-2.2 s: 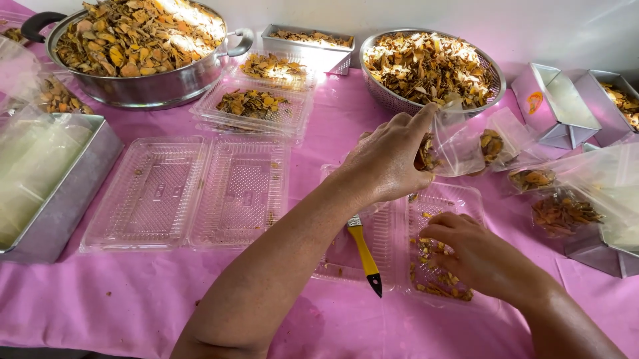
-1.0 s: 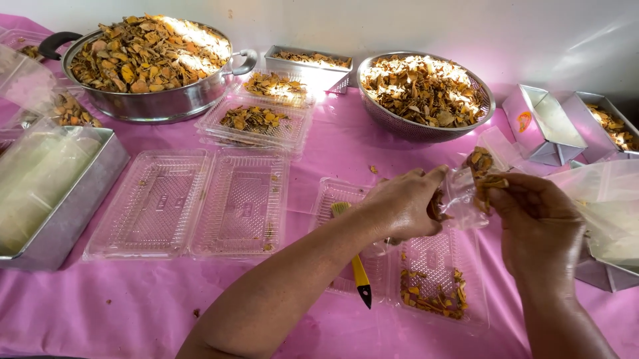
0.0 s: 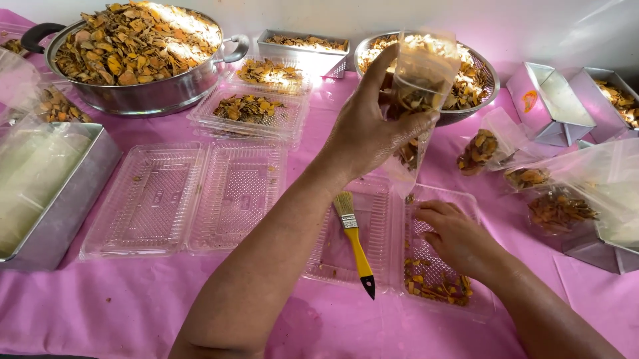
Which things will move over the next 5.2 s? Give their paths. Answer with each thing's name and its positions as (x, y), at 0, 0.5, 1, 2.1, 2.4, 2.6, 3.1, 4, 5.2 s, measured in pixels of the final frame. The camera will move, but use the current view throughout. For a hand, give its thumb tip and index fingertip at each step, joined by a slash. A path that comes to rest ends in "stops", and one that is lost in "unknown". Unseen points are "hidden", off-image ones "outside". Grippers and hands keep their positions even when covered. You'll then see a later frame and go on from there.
clear zip bag of dried slices: (417, 105) (431, 110) (439, 114) (442, 129) (439, 132) (441, 133) (443, 137) (443, 142) (444, 145)
yellow-handled paintbrush: (355, 244) (364, 253) (363, 242) (364, 242) (364, 242) (364, 242) (368, 242) (373, 244) (367, 236)
left hand: (431, 119)/(396, 47) (446, 136)/(419, 52) (445, 148)/(428, 64) (444, 163)/(436, 76) (443, 165)/(436, 78) (442, 165)/(437, 80) (444, 171)/(441, 85) (444, 176)/(452, 91) (444, 177)/(455, 95)
right hand: (425, 233)/(416, 216) (425, 255)/(421, 243) (428, 242)/(419, 228) (456, 223)/(439, 205) (458, 211)/(440, 207) (462, 208)/(441, 206) (473, 213)/(442, 203) (454, 219)/(450, 229) (435, 294)/(411, 257)

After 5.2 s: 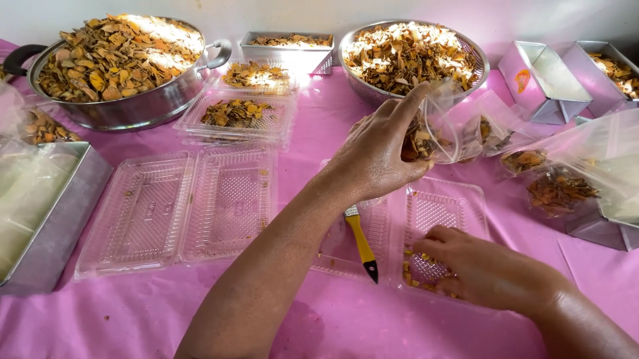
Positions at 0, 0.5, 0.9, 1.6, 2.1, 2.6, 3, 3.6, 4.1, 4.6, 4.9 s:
clear zip bag of dried slices: (429, 135) (431, 134) (436, 149) (444, 162) (447, 163) (433, 111) (419, 102) (424, 108) (461, 177) (461, 169) (448, 156)
open clear plastic clamshell container: (394, 231) (384, 217) (384, 218) (382, 216) (382, 216) (382, 216) (379, 208) stops
yellow-handled paintbrush: (359, 234) (347, 226) (347, 228) (344, 230) (344, 230) (344, 230) (329, 219) (305, 208) stops
handful of dried turmeric pieces: (424, 271) (409, 261) (412, 257) (486, 133) (464, 146) hidden hidden hidden hidden hidden hidden
left hand: (432, 168)/(435, 82) (430, 169)/(432, 82) (428, 180)/(430, 97) (437, 199)/(438, 118) (437, 192)/(444, 118) (438, 135)/(436, 71) (432, 122)/(406, 44) (438, 137)/(413, 51) (453, 199)/(463, 132) (445, 199)/(463, 123) (441, 192)/(449, 106)
right hand: (435, 287)/(408, 251) (394, 274)/(398, 274) (405, 264)/(411, 264) (500, 143)/(513, 125) (485, 159)/(490, 139) (471, 196)/(465, 179) (388, 263)/(385, 261) (474, 169)/(476, 164) (522, 148)/(537, 150) (521, 151)/(522, 135) (457, 253)/(439, 217)

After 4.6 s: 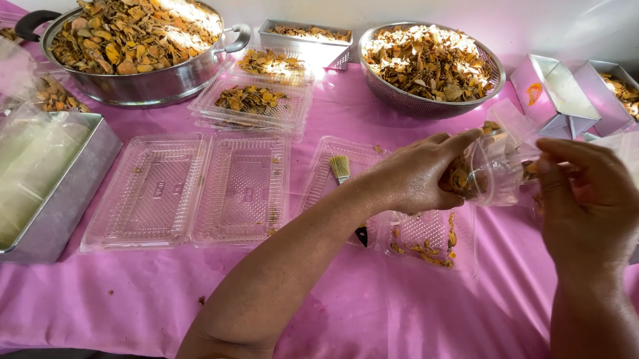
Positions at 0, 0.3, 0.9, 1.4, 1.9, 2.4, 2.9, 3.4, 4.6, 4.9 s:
clear zip bag of dried slices: (477, 173) (466, 160) (471, 156) (469, 154) (472, 154) (468, 151) (468, 151) (470, 152) (478, 162) (472, 171)
open clear plastic clamshell container: (387, 201) (387, 201) (399, 205) (391, 201) (375, 196) (386, 195) (380, 188) (381, 183) (386, 187) (386, 187)
yellow-handled paintbrush: (344, 183) (344, 183) (364, 214) (356, 210) (343, 184) (353, 200) (346, 164) (349, 158) (348, 164) (348, 164)
left hand: (459, 201)/(484, 128) (454, 194)/(471, 110) (453, 190)/(473, 104) (456, 187)/(473, 101) (458, 189)/(474, 101) (458, 187)/(473, 98) (456, 185)/(474, 98) (460, 184)/(474, 101) (457, 196)/(482, 120) (457, 199)/(482, 130)
right hand: (539, 159)/(543, 144) (461, 256)/(445, 220) (482, 250)/(448, 240) (447, 274)/(424, 246) (408, 252)/(387, 245) (446, 262)/(421, 227) (439, 235)/(426, 220) (434, 234)/(417, 229) (543, 160)/(565, 146) (505, 169)/(507, 156)

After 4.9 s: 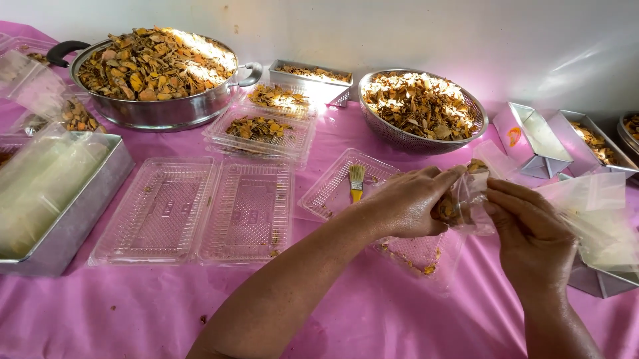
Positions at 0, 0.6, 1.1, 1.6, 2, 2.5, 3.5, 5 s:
clear zip bag of dried slices: (460, 202) (465, 198) (461, 190) (459, 188) (468, 206) (467, 209) (461, 189) (484, 211)
yellow-handled paintbrush: (356, 195) (356, 195) (356, 195) (356, 195) (356, 195) (356, 195) (364, 176) (356, 200)
left hand: (447, 227)/(468, 167) (448, 227)/(464, 157) (445, 222)/(460, 146) (447, 219)/(460, 143) (451, 232)/(471, 168) (448, 234)/(468, 167) (449, 221)/(461, 143) (493, 234)/(490, 159)
right hand: (488, 201)/(490, 190) (527, 201)/(519, 188) (435, 276)/(436, 268) (434, 260)/(440, 264) (518, 199)/(532, 198) (518, 197)/(522, 182) (402, 279)/(414, 288) (531, 217)/(561, 177)

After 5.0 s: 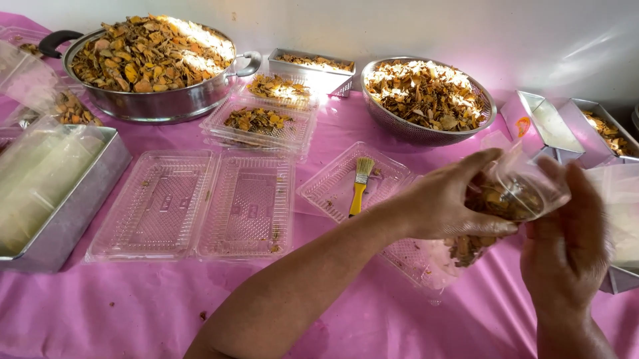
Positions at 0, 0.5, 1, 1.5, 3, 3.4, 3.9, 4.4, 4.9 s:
clear zip bag of dried slices: (494, 204) (505, 210) (491, 202) (471, 205) (465, 204) (461, 230) (461, 214) (462, 225) (452, 226)
left hand: (504, 229)/(501, 150) (499, 193)/(504, 153) (483, 178)/(494, 162) (482, 177)/(485, 167) (482, 175)/(493, 166) (469, 205)/(486, 189) (484, 191)/(494, 187) (493, 198)/(504, 196) (491, 202)/(500, 193)
right hand: (544, 212)/(578, 169) (571, 212)/(577, 158) (557, 197)/(537, 178) (499, 213)/(507, 186) (520, 197)/(525, 192) (524, 205)/(534, 194) (477, 236)/(475, 210) (472, 245)/(468, 222) (476, 243)/(475, 222)

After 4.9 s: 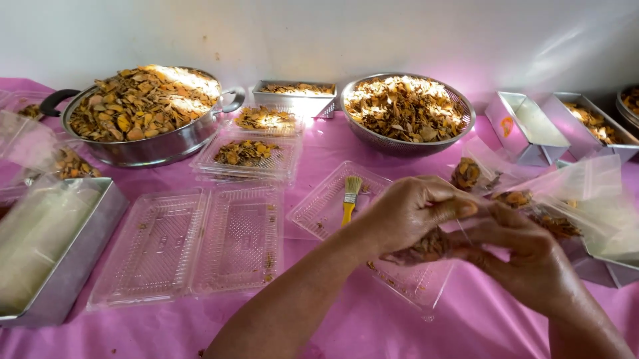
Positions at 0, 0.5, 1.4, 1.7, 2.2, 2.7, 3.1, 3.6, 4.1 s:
clear zip bag of dried slices: (431, 239) (449, 236) (444, 262) (444, 242) (447, 236) (449, 228) (453, 229) (465, 222) (540, 212)
left hand: (464, 213)/(474, 203) (463, 207)/(466, 201) (463, 226)/(463, 215) (460, 210)/(458, 203) (457, 199)/(455, 195) (454, 196)/(449, 192) (450, 193)/(454, 184) (450, 184)/(455, 179) (409, 234)/(403, 215)
right hand: (458, 254)/(452, 234) (478, 230)/(491, 226) (470, 226)/(471, 218) (482, 227)/(489, 202) (489, 216)/(493, 193) (497, 212)/(496, 199) (508, 207)/(504, 199) (523, 194)/(515, 193) (590, 172)/(588, 169)

